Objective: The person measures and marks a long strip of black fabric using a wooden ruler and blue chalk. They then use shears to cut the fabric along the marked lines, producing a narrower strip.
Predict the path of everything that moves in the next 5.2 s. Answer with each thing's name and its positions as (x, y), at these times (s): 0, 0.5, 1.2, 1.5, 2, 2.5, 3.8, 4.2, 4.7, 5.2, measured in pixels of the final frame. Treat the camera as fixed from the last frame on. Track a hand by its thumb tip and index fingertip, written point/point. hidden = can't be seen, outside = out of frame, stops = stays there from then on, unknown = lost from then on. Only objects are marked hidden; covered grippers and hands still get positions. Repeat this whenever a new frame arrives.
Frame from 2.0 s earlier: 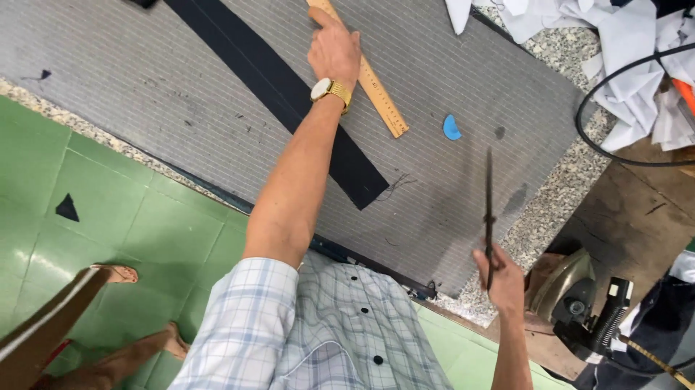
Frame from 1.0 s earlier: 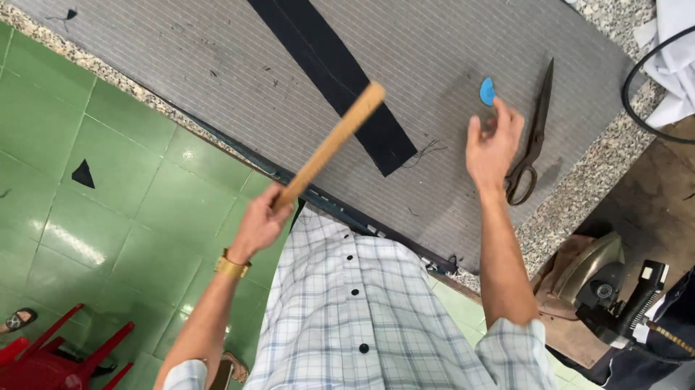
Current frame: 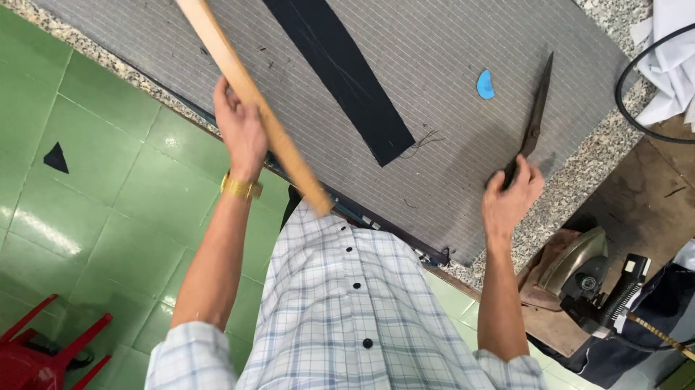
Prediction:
wooden ruler: (249, 97) (262, 82) (262, 82) (262, 82) (262, 82) (262, 82) (262, 82) (262, 82) (237, 87) (235, 77)
large dark tailor's shears: (531, 132) (532, 138) (424, 226) (420, 214) (418, 210) (417, 207) (404, 188) (477, 203) (539, 122) (536, 119)
left hand: (254, 106)/(229, 76) (361, 159)/(370, 136) (368, 181)/(368, 180) (379, 174)/(381, 179) (380, 167)/(382, 173) (379, 167)/(382, 172) (379, 172)/(381, 175) (298, 214)/(297, 205) (280, 76)/(219, 66) (263, 80)/(229, 75)
right hand: (500, 173)/(518, 157) (510, 189)/(532, 166) (441, 260)/(428, 247) (438, 247)/(430, 233) (437, 244)/(429, 227) (433, 243)/(427, 225) (418, 218)/(413, 210) (475, 238)/(471, 224) (517, 156)/(528, 151) (512, 141)/(535, 125)

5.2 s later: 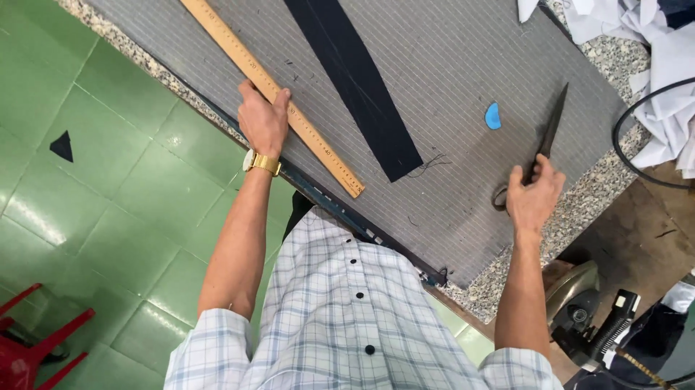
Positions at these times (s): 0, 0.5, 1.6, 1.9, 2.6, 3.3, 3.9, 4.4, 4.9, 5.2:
wooden ruler: (267, 87) (264, 97) (266, 105) stops
large dark tailor's shears: (542, 152) (540, 155) (437, 226) (435, 219) (436, 218) (425, 203) (416, 188) (414, 184) (405, 169) (400, 155)
left hand: (288, 92)/(257, 84) (279, 96)/(248, 90) (369, 182)/(383, 163) stops
right hand: (517, 170)/(540, 157) (508, 192)/(519, 180) (458, 267)/(455, 247) (452, 260)/(451, 240) (449, 256)/(449, 234) (433, 240)/(432, 226) (423, 221)/(423, 213) (419, 216)/(419, 207) (408, 199)/(411, 194) (401, 184)/(403, 182)

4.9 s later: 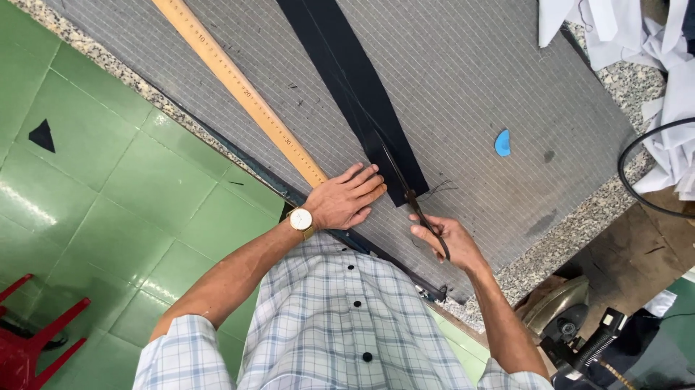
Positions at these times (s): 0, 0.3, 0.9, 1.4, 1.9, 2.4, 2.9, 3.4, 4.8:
large dark tailor's shears: (410, 196) (406, 185) (399, 173) (387, 154) (378, 135) (374, 128) (362, 104) (348, 77) outside
right hand: (414, 229)/(415, 221) (408, 218)/(409, 210) (401, 209)/(402, 202) (388, 189)/(391, 183) (378, 171)/(383, 169) (373, 162)/(377, 166) (361, 138)/(367, 141) (346, 106)/(358, 117) (288, 14)/(302, 51)

